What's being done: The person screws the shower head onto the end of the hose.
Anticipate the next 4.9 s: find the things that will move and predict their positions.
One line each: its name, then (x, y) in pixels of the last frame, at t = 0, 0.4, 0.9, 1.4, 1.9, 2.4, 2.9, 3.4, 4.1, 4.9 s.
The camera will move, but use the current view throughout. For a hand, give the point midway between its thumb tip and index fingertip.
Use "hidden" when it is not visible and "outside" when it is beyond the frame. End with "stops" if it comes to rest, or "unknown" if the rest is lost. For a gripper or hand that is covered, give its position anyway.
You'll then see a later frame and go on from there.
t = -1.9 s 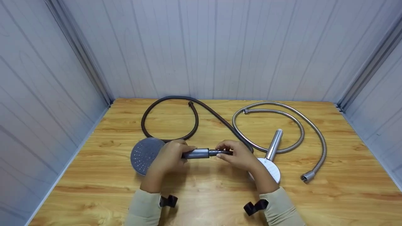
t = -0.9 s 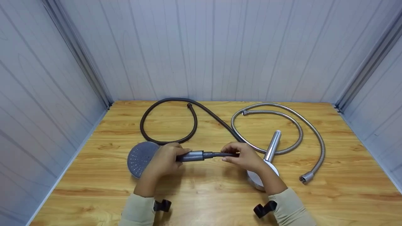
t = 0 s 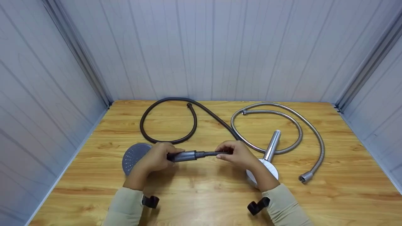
dark gray shower head: (144, 158) (143, 156) (141, 154) (140, 152) (138, 149) stops
left hand: (178, 157) (176, 156) (173, 154) (168, 152) (166, 150) (164, 149) (161, 148) (162, 146) (171, 147) (185, 156)
right hand: (215, 153) (210, 151) (206, 151) (201, 152) (197, 150) (195, 152) (195, 153) (198, 152) (204, 149) (213, 156)

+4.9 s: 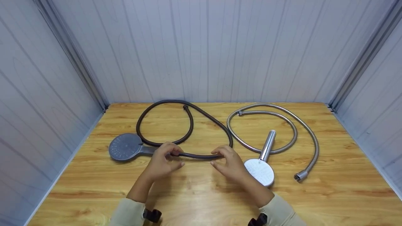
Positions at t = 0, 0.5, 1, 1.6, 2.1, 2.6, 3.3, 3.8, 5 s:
left hand: (181, 157) (185, 160) (190, 160) (197, 160) (204, 161) (208, 161) (216, 163) (221, 162) (238, 162)
right hand: (209, 157) (216, 158) (226, 159) (234, 159) (238, 159) (243, 160) (255, 158) (266, 159) (285, 158)

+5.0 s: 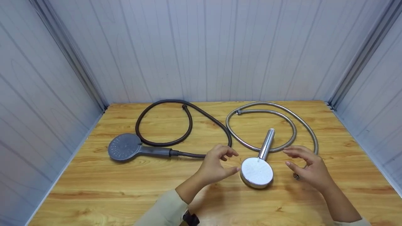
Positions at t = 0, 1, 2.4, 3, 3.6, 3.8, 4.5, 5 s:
chrome shower head: (261, 161) (261, 161) (263, 162) (264, 162) (262, 162) (258, 165) (248, 169) (243, 166)
left hand: (236, 161) (248, 160) (261, 163) (268, 161) (268, 167) (265, 167) (257, 165) (251, 163)
right hand: (284, 156) (294, 155) (300, 167) (298, 172) (297, 172) (297, 173) (296, 173) (294, 170)

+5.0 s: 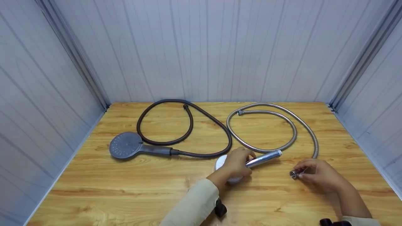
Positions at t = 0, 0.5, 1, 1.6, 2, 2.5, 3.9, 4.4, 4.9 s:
chrome shower head: (242, 166) (237, 164) (237, 164) (238, 164) (237, 165) (238, 166) (230, 159) stops
right hand: (294, 171) (293, 170) (288, 171) (285, 171) (284, 165) (283, 160) (277, 155) (277, 157) (274, 159)

